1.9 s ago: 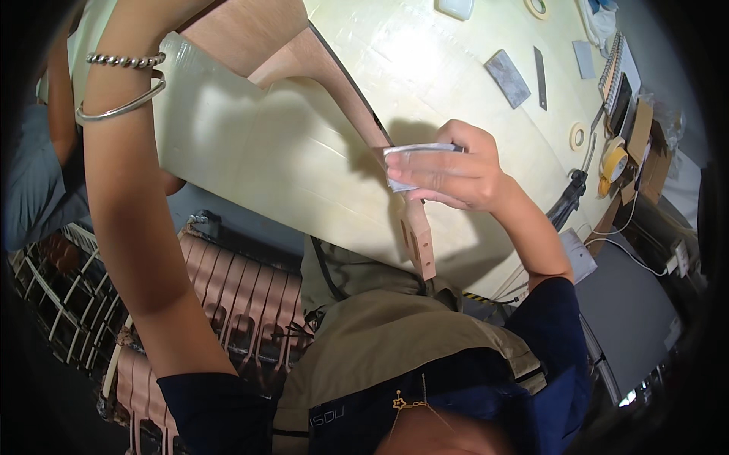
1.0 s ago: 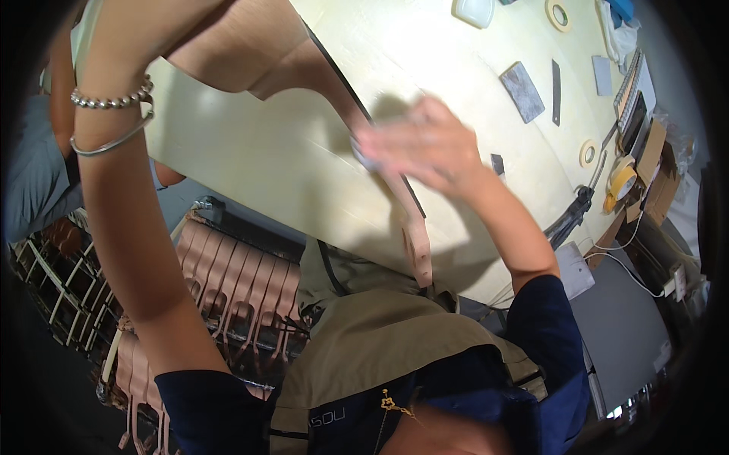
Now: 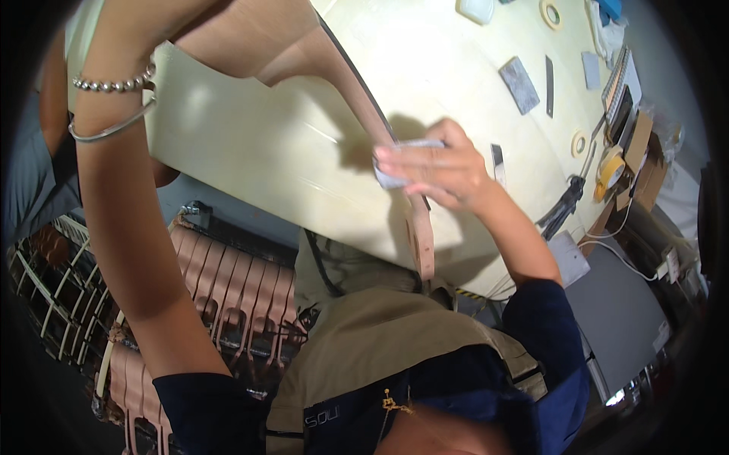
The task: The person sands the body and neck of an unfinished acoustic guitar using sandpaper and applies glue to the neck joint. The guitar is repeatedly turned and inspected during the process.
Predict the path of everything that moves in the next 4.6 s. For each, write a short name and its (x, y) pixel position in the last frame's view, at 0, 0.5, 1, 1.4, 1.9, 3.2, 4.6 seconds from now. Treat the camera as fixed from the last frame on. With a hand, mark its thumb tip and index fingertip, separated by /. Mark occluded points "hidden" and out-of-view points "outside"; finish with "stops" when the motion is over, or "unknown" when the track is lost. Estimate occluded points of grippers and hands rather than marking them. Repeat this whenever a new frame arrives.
unfinished wooden guitar: (287, 50) (285, 48) (292, 42) (288, 42) (287, 40) (279, 21) (209, 362)
grey sandpaper block: (404, 162) (374, 57) (388, 133) (384, 121) (396, 143) (524, 64) (524, 64)
left hand: outside outside outside outside outside outside (264, 370)/(254, 371)
right hand: (392, 171)/(370, 161) (396, 99)/(373, 82) (372, 133)/(401, 125) (371, 118)/(403, 128) (375, 135)/(415, 141) (393, 209)/(406, 153) (266, 295)/(276, 288)

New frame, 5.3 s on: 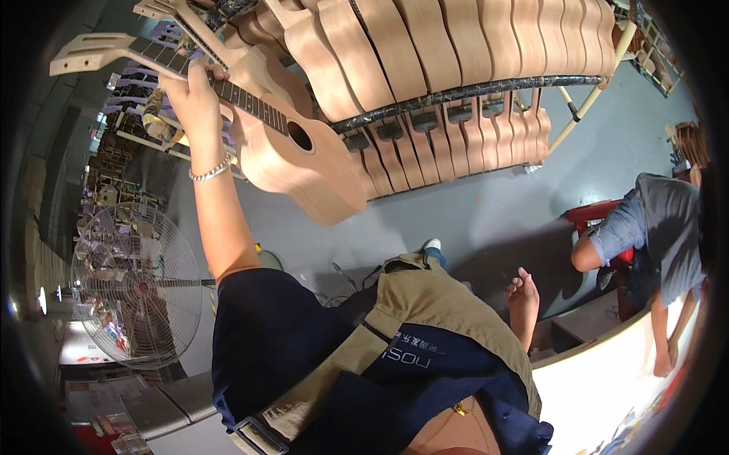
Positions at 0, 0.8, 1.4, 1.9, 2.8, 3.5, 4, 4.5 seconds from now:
unfinished wooden guitar: (279, 136) (284, 53) (339, 39) (339, 39) hidden hidden hidden hidden
unfinished wooden guitar: (246, 101) (246, 101) (229, 120) (260, 124) (542, 363) (516, 387) (523, 404) (511, 401)
left hand: (198, 58)/(189, 54) (271, 11)/(265, 19) (222, 36)/(186, 40) (199, 52)/(181, 48) (648, 306)/(638, 320) (613, 380)/(599, 391) (609, 389)/(597, 398) (597, 397)/(585, 405)
right hand: (531, 275)/(521, 269) (527, 265)/(518, 259) (499, 252)/(496, 245) (504, 261)/(496, 256) (481, 428)/(490, 412) (428, 435)/(449, 431) outside/(462, 453) outside/(459, 443)

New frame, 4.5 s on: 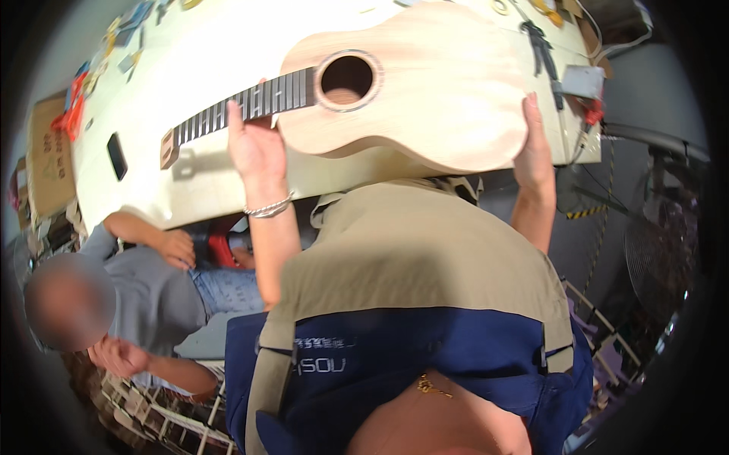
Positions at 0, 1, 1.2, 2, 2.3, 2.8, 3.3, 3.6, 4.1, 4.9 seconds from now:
unfinished wooden guitar: (382, 89) (383, 63) (392, 62) (421, 81) (419, 84) (302, 72) (255, 53) (255, 57) (245, 68) (247, 63)
grey sandpaper block: (409, 3) (409, 3) (409, 3) (409, 3) (409, 3) (409, 3) (405, 1) outside (282, 17) (289, 22)
left hand: (227, 106)/(246, 86) (238, 78)/(208, 33) (231, 85)/(207, 23) (364, 10)/outside (409, 16)/outside (165, 29)/outside unknown
right hand: (533, 92)/(501, 80) (482, 126)/(489, 98) (456, 131)/(466, 104) (422, 148)/(424, 118) (421, 151)/(417, 124) (410, 101)/(408, 90) (404, 7)/outside outside (296, 37)/(307, 19) (312, 69)/(293, 26)

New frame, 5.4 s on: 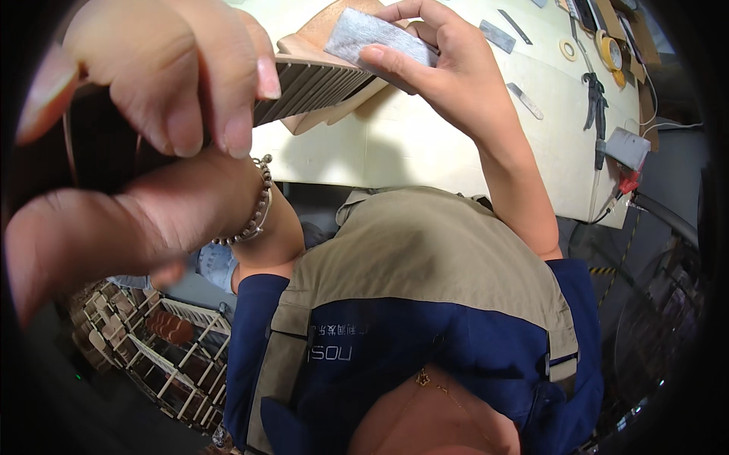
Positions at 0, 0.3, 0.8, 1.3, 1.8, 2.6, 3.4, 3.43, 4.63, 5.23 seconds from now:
unfinished wooden guitar: (325, 77) (328, 81) (348, 76) (365, 68) (364, 74) (357, 60) (345, 75) (350, 68) (393, 83) (383, 68)
grey sandpaper block: (379, 43) (386, 48) (412, 42) (424, 30) (459, 62) (399, 27) (418, 27) (402, 38) (521, 109) (521, 109)
right hand: (368, 53)/(378, 22) (365, 49)/(388, 36) (371, 46)/(396, 34) (373, 32)/(391, 32) (415, 45)/(429, 46) (374, 46)/(398, 26) (399, 27)/(425, 24) (384, 40)/(413, 36) (500, 106)/(464, 101) (517, 112)/(491, 98)

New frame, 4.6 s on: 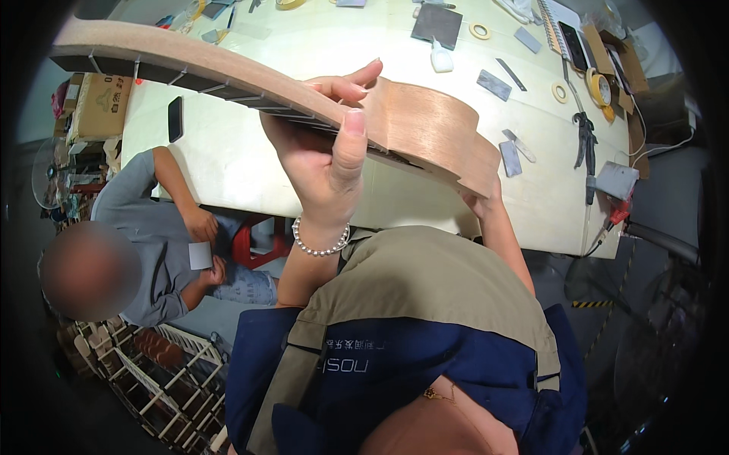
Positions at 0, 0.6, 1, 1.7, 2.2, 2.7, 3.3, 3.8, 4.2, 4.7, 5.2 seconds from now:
unfinished wooden guitar: (404, 131) (397, 117) (399, 123) (393, 100) (390, 77) (391, 154) (373, 143) (458, 130) (507, 130) (501, 124) (439, 134)
left hand: (363, 113)/(306, 78) (316, 97)/(262, 77) (292, 107)/(269, 104) (266, 107)/(282, 99) (263, 95)/(278, 87) (276, 96)/(279, 106) (268, 83)/(266, 72) (433, 76)/(435, 46) (524, 70)/(499, 28) (537, 74)/(526, 54) (343, 76)/(347, 63)
right hand: (497, 152)/(465, 148) (512, 157)/(489, 145) (551, 157)/(513, 149) (520, 181)/(528, 122) (505, 177)/(528, 115) (466, 190)/(501, 141) (477, 191)/(501, 142) (474, 181)/(512, 132) (487, 173)/(529, 126) (515, 154)/(542, 127) (551, 187)/(524, 161)

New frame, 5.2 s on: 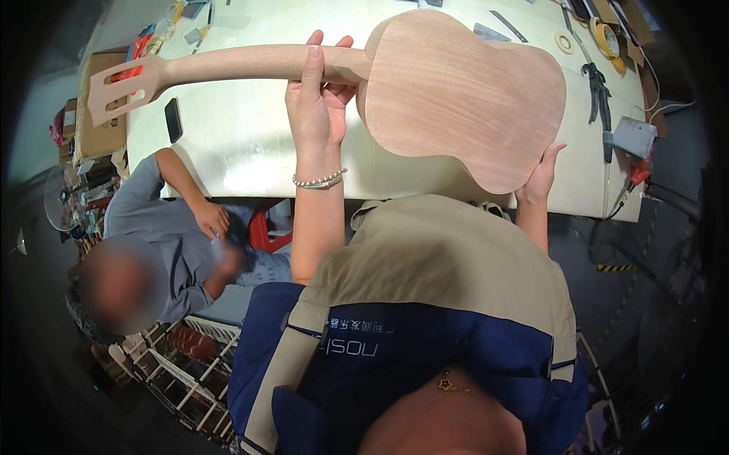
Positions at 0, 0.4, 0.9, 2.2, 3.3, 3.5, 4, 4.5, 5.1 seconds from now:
unfinished wooden guitar: (433, 93) (431, 92) (425, 96) (418, 103) (386, 118) (386, 111) (382, 98) (381, 90) (386, 83)
grey sandpaper block: (524, 112) (524, 112) (524, 112) (524, 112) (524, 112) (524, 112) (516, 92) (442, 35) (446, 25)
left hand: (313, 47)/(320, 34) (296, 55)/(308, 37) (285, 61)/(299, 41) (255, 80)/(284, 59) (268, 61)/(268, 58) (274, 53)/(272, 53) (293, 26)/(297, 34) (326, 23)/(316, 26) (331, 17)/(325, 21)
right hand: (565, 143)/(534, 116) (568, 139)/(536, 112) (575, 142)/(539, 113) (497, 159)/(513, 107) (514, 96)/(516, 89) (522, 53)/(524, 51) (503, 105)/(518, 99) (421, 79)/(424, 53) (435, 78)/(436, 49)

